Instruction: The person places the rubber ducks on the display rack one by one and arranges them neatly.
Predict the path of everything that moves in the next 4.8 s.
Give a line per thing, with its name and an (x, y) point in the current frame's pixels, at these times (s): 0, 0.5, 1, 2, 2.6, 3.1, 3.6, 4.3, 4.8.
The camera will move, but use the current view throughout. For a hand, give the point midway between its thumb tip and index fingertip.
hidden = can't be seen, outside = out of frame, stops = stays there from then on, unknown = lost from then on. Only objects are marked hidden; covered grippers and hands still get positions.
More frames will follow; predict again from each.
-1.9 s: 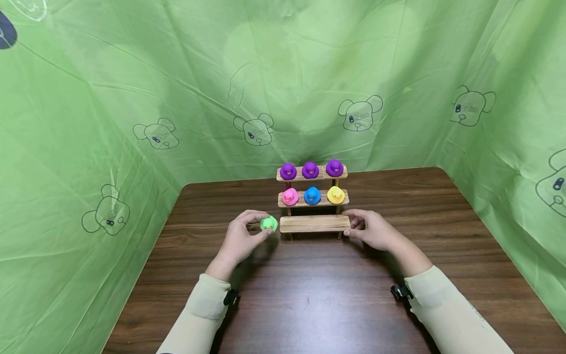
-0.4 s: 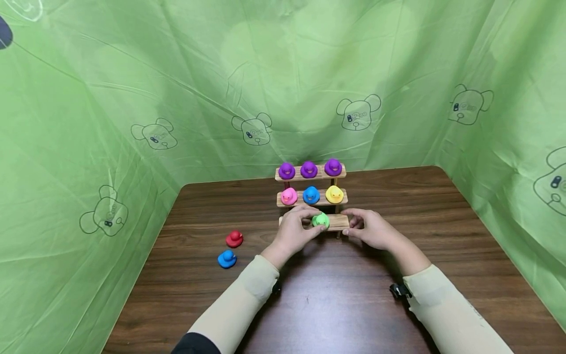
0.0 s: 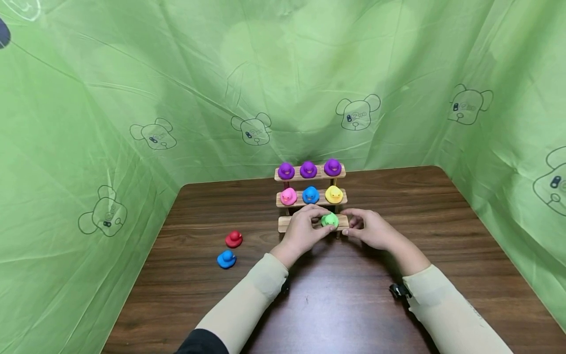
left hand: (332, 221) (338, 222) (338, 221) (334, 221) (302, 215) (269, 210) (237, 211) (230, 225) (234, 233)

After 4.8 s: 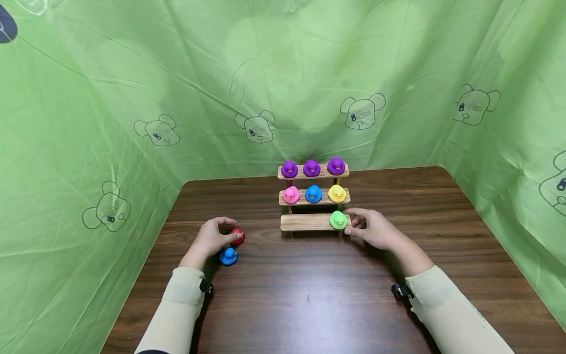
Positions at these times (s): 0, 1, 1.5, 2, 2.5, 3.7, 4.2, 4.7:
red rubber duck: (237, 237) (234, 229) (238, 224) (245, 221) (256, 220) (292, 222) (304, 222) (314, 222)
left hand: (236, 231) (232, 227) (236, 223) (243, 221) (253, 220) (292, 221) (303, 221) (315, 220)

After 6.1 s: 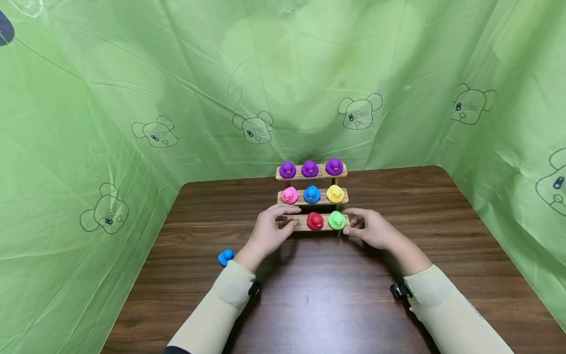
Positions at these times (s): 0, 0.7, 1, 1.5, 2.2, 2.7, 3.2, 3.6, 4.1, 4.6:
blue rubber duck: (226, 258) (226, 258) (226, 258) (226, 258) (227, 257) (227, 254) (227, 247) (229, 243) (237, 236) (249, 232)
left hand: (297, 217) (244, 225) (234, 230) (229, 243) (230, 254) (227, 254) (226, 247) (228, 243) (235, 237) (246, 233)

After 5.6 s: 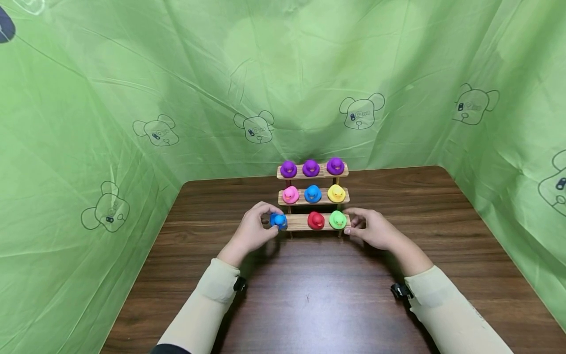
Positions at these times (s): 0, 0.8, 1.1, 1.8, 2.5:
blue rubber duck: (279, 221) (290, 221) stops
left hand: (277, 223) (290, 221) stops

